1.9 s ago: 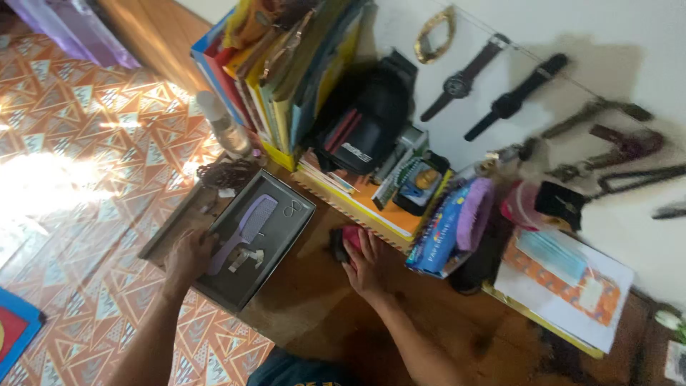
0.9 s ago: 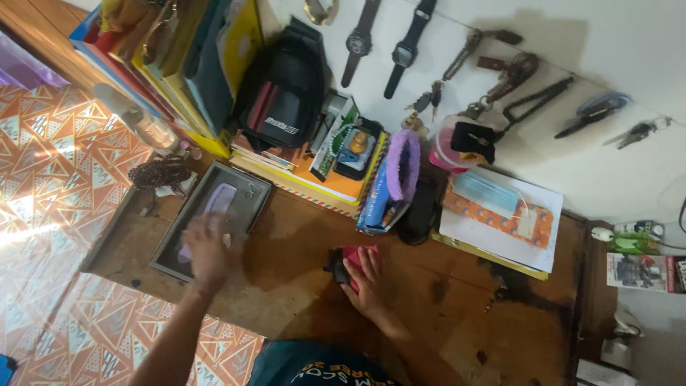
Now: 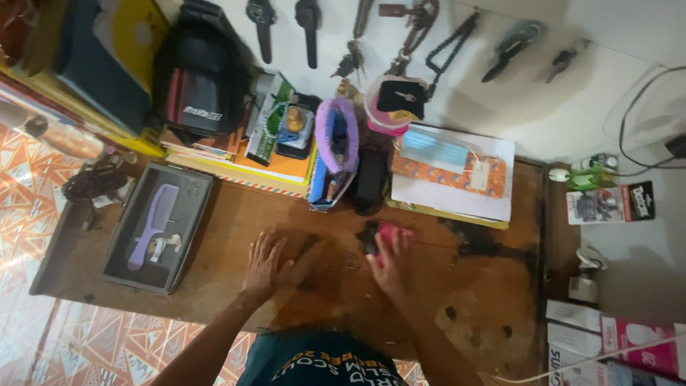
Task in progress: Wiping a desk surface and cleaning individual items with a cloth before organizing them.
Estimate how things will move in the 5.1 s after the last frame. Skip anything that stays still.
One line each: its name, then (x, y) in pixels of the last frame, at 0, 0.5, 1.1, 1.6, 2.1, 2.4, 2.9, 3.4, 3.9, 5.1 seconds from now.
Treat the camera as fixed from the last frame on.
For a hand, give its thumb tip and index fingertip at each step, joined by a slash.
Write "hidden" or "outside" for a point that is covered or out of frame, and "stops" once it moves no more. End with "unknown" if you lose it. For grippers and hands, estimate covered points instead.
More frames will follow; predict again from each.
pink cloth with black trim: (385, 239) (481, 269) (531, 207) (541, 173) (539, 273) (525, 302) (412, 281) (497, 328) (396, 259) (269, 236)
left hand: (291, 263)/(283, 237) (302, 258)/(287, 231) (305, 257)/(290, 231) (303, 259)/(290, 232) (309, 259)/(294, 233) (308, 263)/(293, 236) (303, 267)/(289, 239) (303, 262)/(288, 235) (311, 269)/(299, 243) (296, 246)/(281, 218)
right hand: (367, 257)/(378, 234) (459, 268)/(481, 260) (520, 216)/(530, 196) (527, 187)/(532, 164) (508, 275)/(523, 262) (483, 308)/(500, 294) (403, 298)/(415, 279) (409, 323)/(424, 306) (380, 275)/(393, 253) (366, 266)/(398, 227)

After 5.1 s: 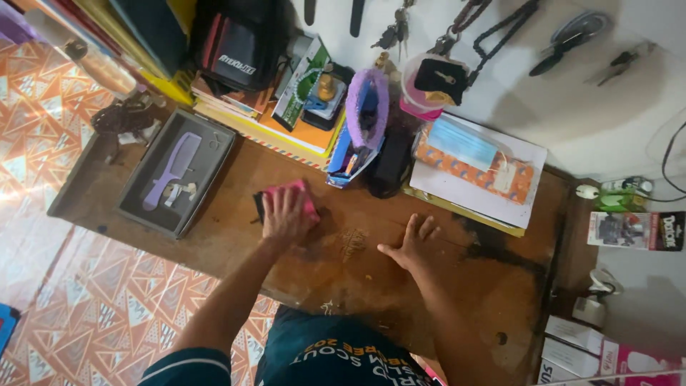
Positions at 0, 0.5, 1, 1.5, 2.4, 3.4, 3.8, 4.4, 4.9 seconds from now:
pink cloth with black trim: (286, 204) (288, 181) (264, 222) (274, 196) (307, 220) (312, 231) (362, 234) (402, 240) (397, 242)
left hand: (312, 217)/(301, 188) (317, 191)/(297, 162) (284, 239)/(274, 207) (300, 204)/(282, 176) (333, 244)/(327, 206) (332, 253)/(334, 222) (380, 258)/(381, 224) (344, 243)/(347, 222) (343, 244)/(338, 211)
right hand: (379, 247)/(417, 212) (380, 250)/(418, 215) (378, 247)/(417, 211) (378, 248)/(416, 213) (380, 247)/(418, 211) (379, 252)/(417, 216) (400, 237)/(414, 218) (391, 257)/(401, 232) (376, 259)/(386, 234)

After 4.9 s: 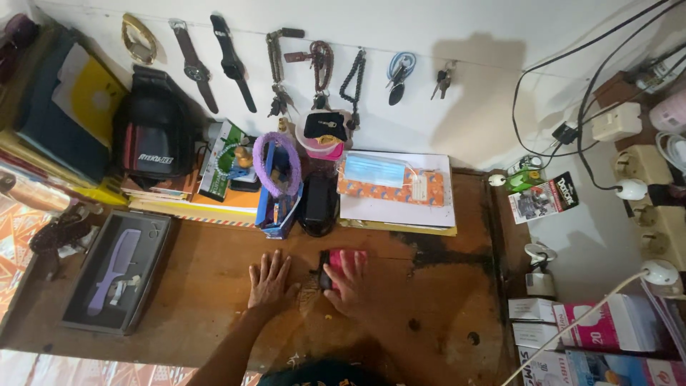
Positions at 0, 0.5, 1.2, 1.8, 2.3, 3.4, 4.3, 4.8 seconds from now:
pink cloth with black trim: (342, 268) (337, 269) (390, 267) (472, 241) (396, 255) (352, 259) (309, 246) (313, 237)
blue face mask: (374, 170) (374, 170) (374, 170) (374, 170) (374, 170) (371, 166) (359, 225) (359, 225)
left hand: (299, 286)/(287, 256) (292, 283)/(277, 254) (292, 283)/(278, 254) (324, 277)/(317, 249) (324, 276)/(318, 248) (353, 287)/(359, 259) (306, 252)/(302, 245) (311, 245)/(309, 244)
right hand: (328, 289)/(329, 263) (321, 284)/(322, 256) (366, 279)/(386, 253) (454, 243)/(471, 228) (380, 268)/(389, 249) (395, 175)/(395, 161) (400, 198)/(406, 192) (400, 193)/(405, 165)

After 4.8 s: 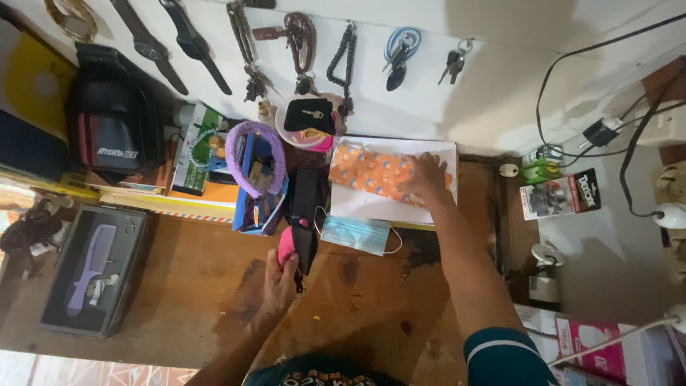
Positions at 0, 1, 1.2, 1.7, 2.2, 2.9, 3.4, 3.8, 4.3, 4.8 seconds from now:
pink cloth with black trim: (296, 247) (357, 221) (366, 264) (327, 210) (329, 215) (313, 223) (333, 212) (345, 237) (362, 233) (358, 248)
orange patterned notebook: (386, 177) (371, 288) (369, 268) (361, 276) (362, 276) (359, 266) (362, 266) (364, 264) (363, 269) (367, 248)
left hand: (293, 257)/(291, 254) (361, 234)/(354, 196) (363, 277)/(362, 247) (329, 211)/(331, 210) (325, 213)/(332, 221) (315, 222)/(336, 220) (340, 216)/(339, 210) (351, 247)/(335, 224) (376, 248)/(358, 202) (377, 252)/(371, 230)
right hand: (399, 191)/(407, 158) (381, 279)/(382, 268) (382, 281)/(383, 265) (374, 287)/(378, 259) (378, 284)/(377, 262) (374, 273)/(373, 254) (377, 277)/(375, 265) (382, 279)/(377, 253) (373, 286)/(373, 269) (356, 287)/(365, 278)

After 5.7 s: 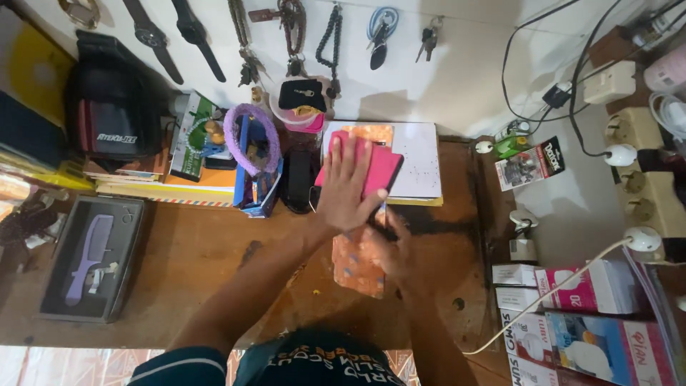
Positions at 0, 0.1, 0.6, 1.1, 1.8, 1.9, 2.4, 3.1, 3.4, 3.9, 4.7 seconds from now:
pink cloth with black trim: (360, 172) (350, 159) (347, 159) (347, 187) (362, 151) (373, 165) (376, 178) (346, 180) (340, 161) (350, 167) (364, 216)
orange patterned notebook: (361, 220) (360, 223) (368, 211) (373, 204) (372, 210) (374, 214) (377, 202) (363, 193) (372, 198) (375, 196) (421, 170)
left hand: (380, 184)/(357, 138) (378, 174)/(359, 129) (364, 170)/(345, 129) (350, 178)/(351, 167) (383, 173)/(370, 130) (388, 183)/(381, 140) (392, 201)/(386, 154) (366, 184)/(356, 149) (361, 157)/(365, 145) (356, 156)/(362, 146) (373, 220)/(365, 194)
right hand: (372, 229)/(371, 212) (369, 231)/(369, 214) (378, 229)/(377, 213) (387, 224)/(385, 205) (382, 219)/(382, 198) (384, 220)/(385, 205) (383, 221)/(382, 198) (355, 237)/(368, 194) (353, 238)/(368, 191) (381, 212)/(402, 181) (424, 185)/(431, 167)

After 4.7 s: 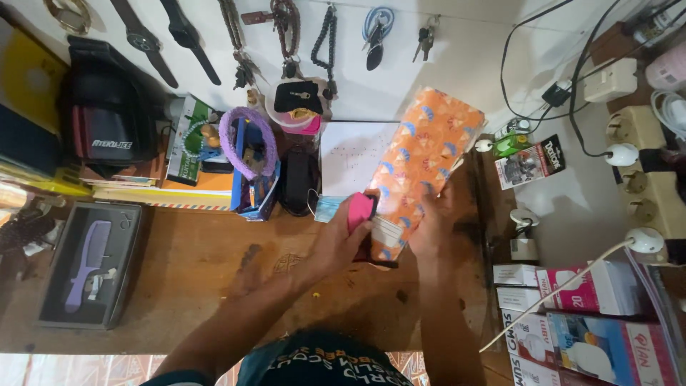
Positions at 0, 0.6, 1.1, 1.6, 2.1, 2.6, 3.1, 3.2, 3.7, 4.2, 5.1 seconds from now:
pink cloth with black trim: (362, 220) (366, 219) (366, 191) (367, 211) (350, 188) (346, 189) (357, 158) (355, 156) (362, 165) (355, 157) (378, 186)
orange patterned notebook: (420, 174) (402, 173) (388, 183) (369, 186) (376, 195) (376, 204) (371, 214) (370, 214) (369, 225) (381, 217) (391, 192)
left hand: (371, 224)/(364, 197) (389, 240)/(383, 194) (390, 202)/(380, 159) (381, 218)/(364, 171) (368, 181)/(340, 145) (363, 176)/(345, 148) (387, 197)/(377, 144) (383, 188)/(368, 141) (388, 192)/(382, 144) (369, 165)/(367, 123) (385, 232)/(395, 193)
right hand: (422, 188)/(430, 170) (415, 197)/(410, 171) (402, 207)/(397, 187) (382, 201)/(383, 176) (380, 206)/(390, 182) (386, 216)/(398, 181) (380, 225)/(388, 189) (376, 225)/(385, 188) (373, 234)/(378, 203) (390, 239)/(391, 203) (427, 206)/(407, 192)

